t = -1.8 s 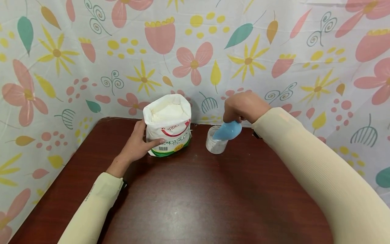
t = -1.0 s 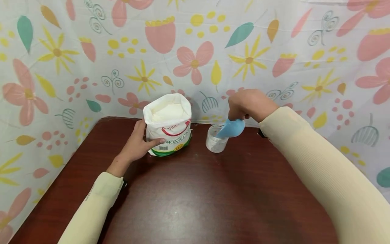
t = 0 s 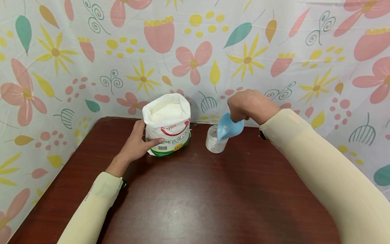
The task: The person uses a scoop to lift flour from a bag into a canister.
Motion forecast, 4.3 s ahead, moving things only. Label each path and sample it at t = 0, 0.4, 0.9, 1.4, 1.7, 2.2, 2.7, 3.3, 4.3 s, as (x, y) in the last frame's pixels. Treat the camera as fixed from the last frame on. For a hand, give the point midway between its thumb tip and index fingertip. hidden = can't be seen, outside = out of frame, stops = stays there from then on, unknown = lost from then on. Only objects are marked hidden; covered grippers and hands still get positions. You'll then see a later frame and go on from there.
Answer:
right hand: (245, 118) (245, 118) (245, 119) (246, 118) (250, 117) (252, 118) stops

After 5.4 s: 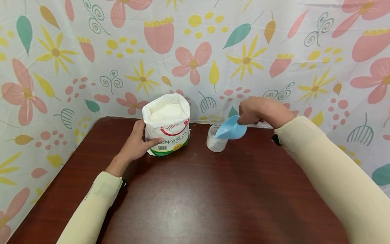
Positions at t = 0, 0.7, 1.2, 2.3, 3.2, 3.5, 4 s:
light blue plastic scoop: (233, 129) (231, 121) (227, 116) (214, 109) (200, 108) (196, 109) (195, 112)
right hand: (254, 121) (256, 114) (249, 112) (240, 106) (225, 104) stops

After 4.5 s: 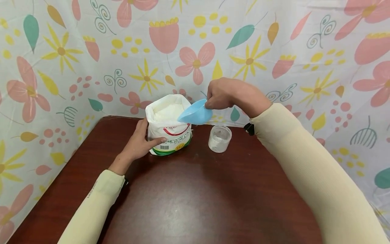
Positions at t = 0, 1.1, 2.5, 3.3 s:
right hand: (224, 102) (221, 102) (217, 101) (213, 102)

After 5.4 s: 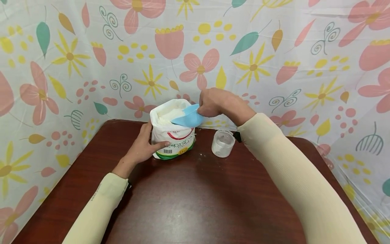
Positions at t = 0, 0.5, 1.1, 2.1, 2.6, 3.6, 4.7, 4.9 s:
light blue plastic scoop: (191, 117) (190, 117) (188, 117) (183, 116) stops
right hand: (215, 109) (214, 109) (213, 109) (207, 111) (207, 112) (207, 115) (208, 114) (211, 115)

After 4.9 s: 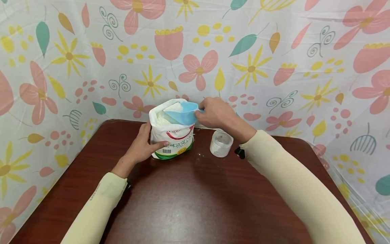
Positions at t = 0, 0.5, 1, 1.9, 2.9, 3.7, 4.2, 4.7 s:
light blue plastic scoop: (184, 114) (187, 113) (191, 112) (200, 111) (220, 114) (231, 123) (237, 128) (240, 132)
right hand: (210, 115) (215, 114) (218, 114) (231, 113) (247, 119) (253, 126) (266, 135) (268, 138)

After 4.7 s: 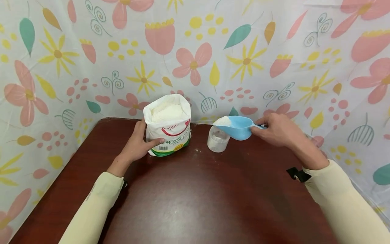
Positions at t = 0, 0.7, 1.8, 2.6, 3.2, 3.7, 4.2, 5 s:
right hand: (265, 133) (263, 134) (254, 132) (251, 127) (251, 124) (249, 122) (246, 122) (245, 121)

